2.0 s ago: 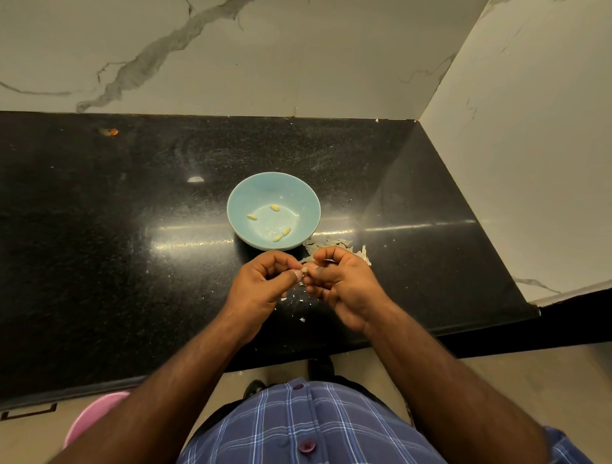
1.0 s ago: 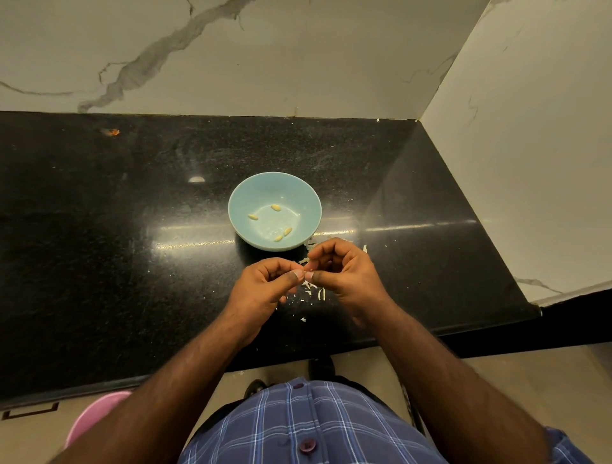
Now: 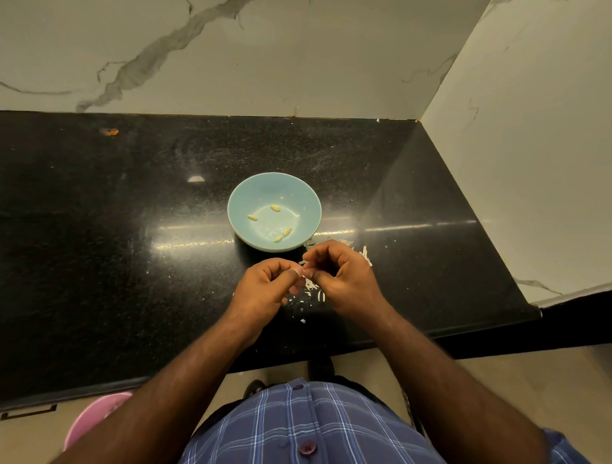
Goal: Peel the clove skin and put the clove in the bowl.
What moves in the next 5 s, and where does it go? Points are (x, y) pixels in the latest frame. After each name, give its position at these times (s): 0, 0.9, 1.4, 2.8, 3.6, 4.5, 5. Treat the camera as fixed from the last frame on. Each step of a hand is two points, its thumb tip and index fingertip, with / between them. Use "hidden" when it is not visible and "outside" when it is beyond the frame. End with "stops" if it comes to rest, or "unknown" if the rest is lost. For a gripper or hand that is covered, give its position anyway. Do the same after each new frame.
left hand: (297, 270)/(304, 272) (300, 277)/(290, 259) (298, 275)/(287, 258) (294, 271)/(283, 260) (293, 271)/(285, 262) stops

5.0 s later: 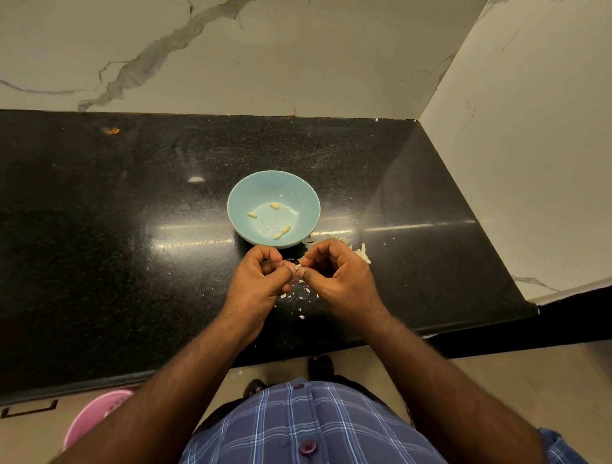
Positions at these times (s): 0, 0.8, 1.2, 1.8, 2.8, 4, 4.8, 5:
right hand: (302, 271)/(307, 260) (301, 266)/(305, 260) (303, 265)/(304, 260) (298, 270)/(299, 264) (306, 275)/(300, 273) (305, 272)/(310, 255) (322, 270)/(318, 265) (310, 274)/(308, 264)

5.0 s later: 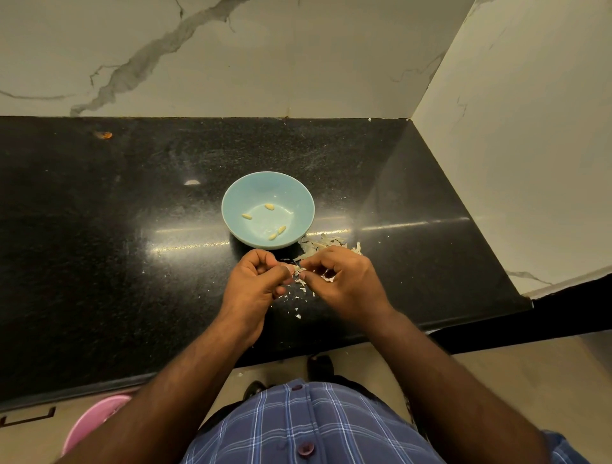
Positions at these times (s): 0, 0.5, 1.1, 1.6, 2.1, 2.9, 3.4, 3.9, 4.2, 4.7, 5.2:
small garlic clove: (294, 272) (293, 272) (291, 268) (291, 265) (289, 265) (293, 260) (293, 261) (292, 266) (293, 261) stops
left hand: (292, 270)/(279, 266) (292, 273)/(276, 268) (290, 270)/(276, 262) (285, 267)/(272, 255) (287, 262)/(270, 252) (289, 263)/(270, 253) (289, 263)/(277, 256) (290, 265)/(278, 261) (288, 260)/(281, 256) (287, 260)/(292, 261) (287, 258)/(292, 260)
right hand: (305, 273)/(303, 263) (300, 271)/(301, 272) (311, 264)/(306, 262) (296, 268)/(289, 249) (291, 269)/(294, 261) (313, 251)/(307, 253) (307, 261)/(304, 247) (299, 266)/(296, 264) (301, 264)/(302, 259) (304, 258)/(302, 254) (304, 256)/(300, 244)

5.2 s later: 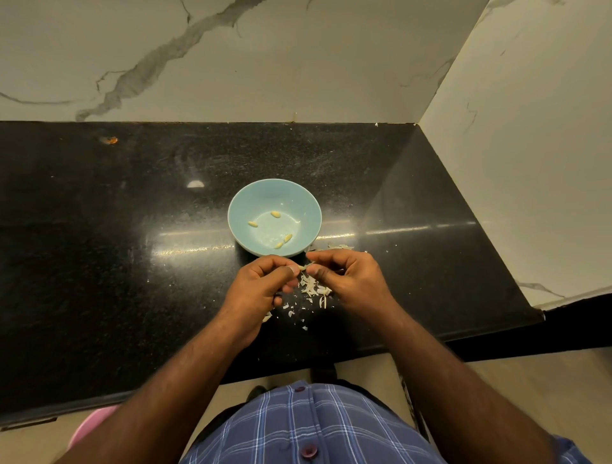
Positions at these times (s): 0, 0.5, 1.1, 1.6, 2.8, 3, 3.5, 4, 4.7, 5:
small garlic clove: (303, 268) (294, 234) (265, 236) stops
garlic clove: hidden hidden hidden (276, 291) (322, 273) (330, 275) (328, 277) (320, 270) (320, 279) (307, 271)
left hand: (294, 269)/(299, 271) (279, 271)/(279, 281) (249, 275)/(253, 272) (245, 277)/(250, 273) (319, 279)/(322, 269) (325, 279)/(331, 269) (322, 280)/(334, 270) (316, 276)/(318, 263) (317, 282)/(317, 269) (304, 272)/(306, 264)
right hand: (312, 268)/(308, 255) (301, 235)/(298, 231) (303, 292)/(297, 286) (279, 287)/(274, 282) (327, 281)/(323, 267) (335, 283)/(331, 268) (329, 281)/(332, 265) (321, 275)/(326, 260) (325, 287)/(327, 275) (336, 276)/(330, 273)

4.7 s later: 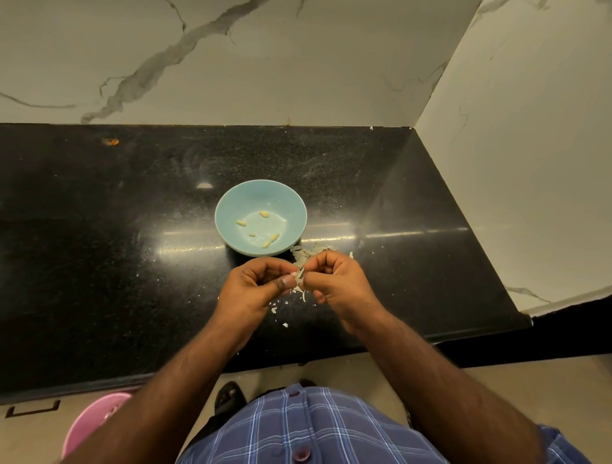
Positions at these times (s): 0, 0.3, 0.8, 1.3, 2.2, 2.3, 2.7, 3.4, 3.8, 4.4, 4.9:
garlic clove: (297, 276) (284, 269) (289, 272) (290, 271) (292, 273) (291, 274) (292, 274) (290, 267) (287, 269) stops
left hand: (293, 280)/(294, 267) (281, 269)/(285, 262) (284, 275)/(286, 267) (290, 275)/(289, 266) (292, 278)/(289, 269) (292, 278)/(290, 270) (292, 278)/(291, 269) (288, 272)/(288, 263) (285, 273)/(287, 264) stops
right hand: (302, 284)/(305, 273) (316, 275)/(310, 272) (294, 271)/(293, 255) (294, 269)/(293, 254) (294, 271)/(295, 257) (294, 272)/(295, 259) (295, 273)/(299, 264) (296, 274)/(295, 266) (303, 272)/(298, 260) (295, 270)/(295, 256) (291, 276)/(289, 255)

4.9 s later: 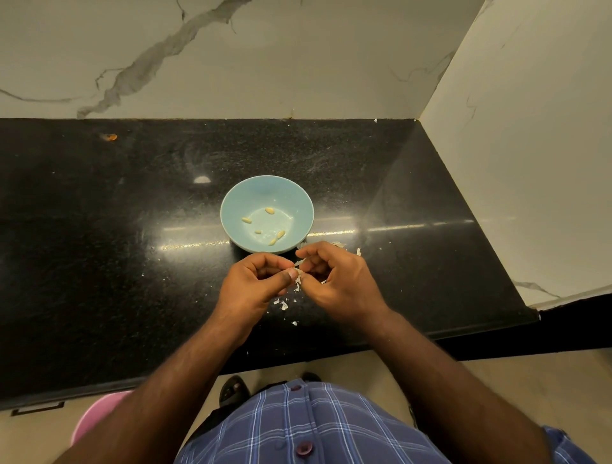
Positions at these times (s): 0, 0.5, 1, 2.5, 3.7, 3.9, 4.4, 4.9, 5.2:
right hand: (301, 274)/(299, 254) (303, 270)/(301, 255) (302, 270)/(303, 257) (298, 266)/(295, 256) (303, 264)/(311, 258) (303, 268)/(315, 254) (302, 271)/(307, 261) (320, 267)/(314, 259) (319, 262)/(313, 253)

